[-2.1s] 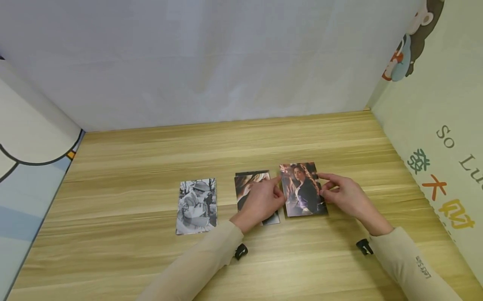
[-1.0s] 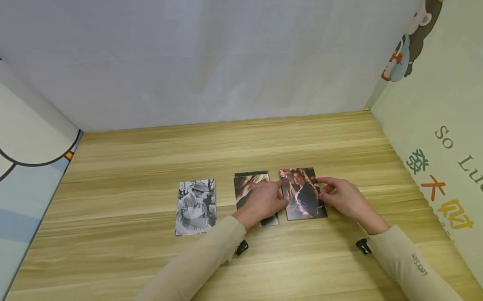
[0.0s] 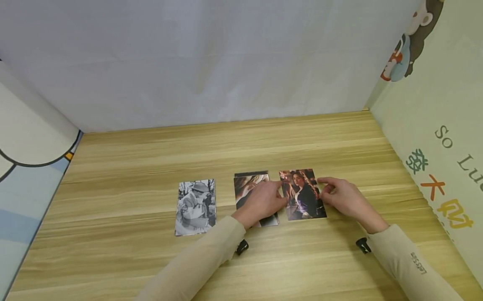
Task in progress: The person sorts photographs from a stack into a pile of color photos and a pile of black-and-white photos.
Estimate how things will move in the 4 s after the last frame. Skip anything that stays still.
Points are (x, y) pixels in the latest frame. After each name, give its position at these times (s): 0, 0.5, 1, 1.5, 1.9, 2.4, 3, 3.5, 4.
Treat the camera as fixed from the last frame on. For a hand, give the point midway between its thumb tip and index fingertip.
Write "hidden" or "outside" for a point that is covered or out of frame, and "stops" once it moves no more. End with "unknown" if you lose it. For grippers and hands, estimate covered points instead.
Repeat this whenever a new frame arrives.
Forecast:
color close-up photo of young man: (246, 187) (246, 187) (246, 187) (246, 187) (246, 187) (246, 187) (246, 187) (232, 185) (231, 183)
left hand: (280, 189) (274, 182) (250, 181) (233, 185) (232, 188) (231, 192) stops
right hand: (312, 185) (313, 178) (303, 178) (286, 182) (276, 185) (268, 188) (268, 182) stops

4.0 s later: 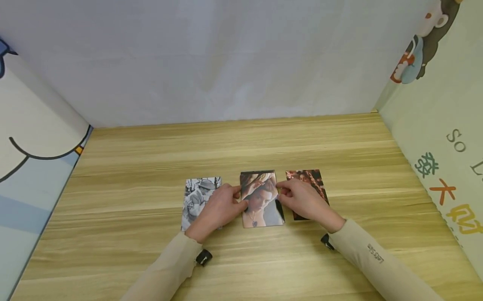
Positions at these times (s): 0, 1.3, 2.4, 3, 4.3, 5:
color close-up photo of young man: (261, 199) (265, 193) (284, 189) (297, 190) (310, 188) (312, 190)
left hand: (238, 199) (242, 187) (261, 183) (272, 183) (284, 183) (286, 184)
right hand: (272, 188) (278, 183) (296, 180) (309, 181) (320, 179) (321, 181)

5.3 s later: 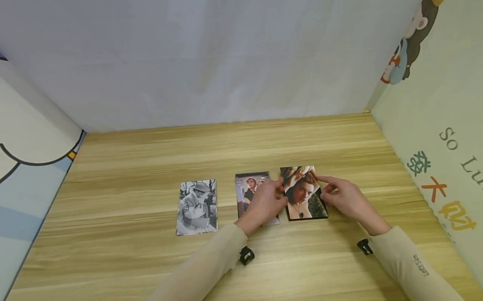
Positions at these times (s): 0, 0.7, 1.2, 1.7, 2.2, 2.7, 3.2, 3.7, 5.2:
color close-up photo of young man: (303, 192) (302, 193) (303, 192) (303, 193) (304, 176) stops
left hand: (279, 186) (278, 188) (279, 196) (278, 195) (282, 186) (270, 183) (247, 187) (233, 189) (237, 199)
right hand: (312, 183) (310, 185) (310, 185) (311, 186) (311, 183) (305, 180) (292, 181) (275, 184) (266, 193)

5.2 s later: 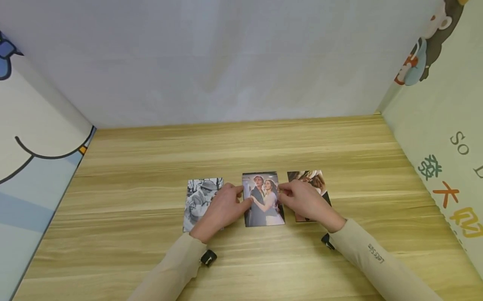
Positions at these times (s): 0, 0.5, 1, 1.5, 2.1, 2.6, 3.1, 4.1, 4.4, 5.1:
color photo of embracing couple: (263, 200) (262, 197) (262, 196) (267, 196) (277, 196) (279, 195) (287, 195) (304, 197) (307, 196) (311, 196)
left hand: (244, 198) (244, 190) (240, 187) (242, 186) (249, 184) (254, 185) (260, 183) (271, 184) (274, 183) (278, 185)
right hand: (273, 193) (273, 186) (274, 185) (277, 184) (285, 183) (291, 184) (296, 184) (307, 186) (311, 185) (315, 185)

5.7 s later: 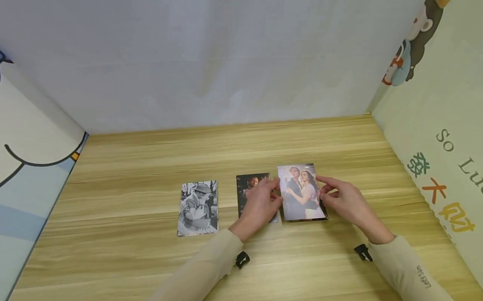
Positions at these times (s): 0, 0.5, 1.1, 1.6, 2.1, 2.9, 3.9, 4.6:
color photo of embracing couple: (300, 191) (306, 193) (307, 194) (305, 192) (305, 192) (302, 192) (303, 192) (292, 185)

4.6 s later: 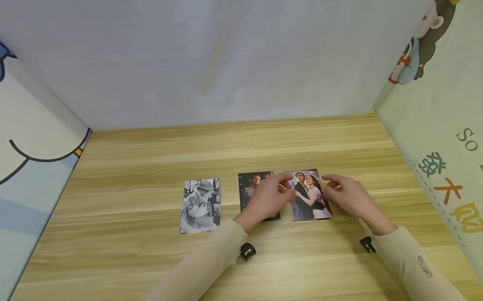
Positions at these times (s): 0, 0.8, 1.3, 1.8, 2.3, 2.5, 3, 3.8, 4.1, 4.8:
dark color photo of warmly lit figure: (251, 188) (251, 188) (251, 188) (251, 188) (251, 188) (251, 188) (248, 182) (246, 178) (247, 177) (254, 177)
left hand: (287, 181) (249, 177) (233, 182) (232, 187) (234, 183) (232, 178) (235, 177) (231, 174) (232, 173) (238, 173)
right hand: (314, 181) (297, 182) (283, 187) (274, 188) (267, 186) (263, 184) (264, 183) (266, 177) (269, 178) (275, 177)

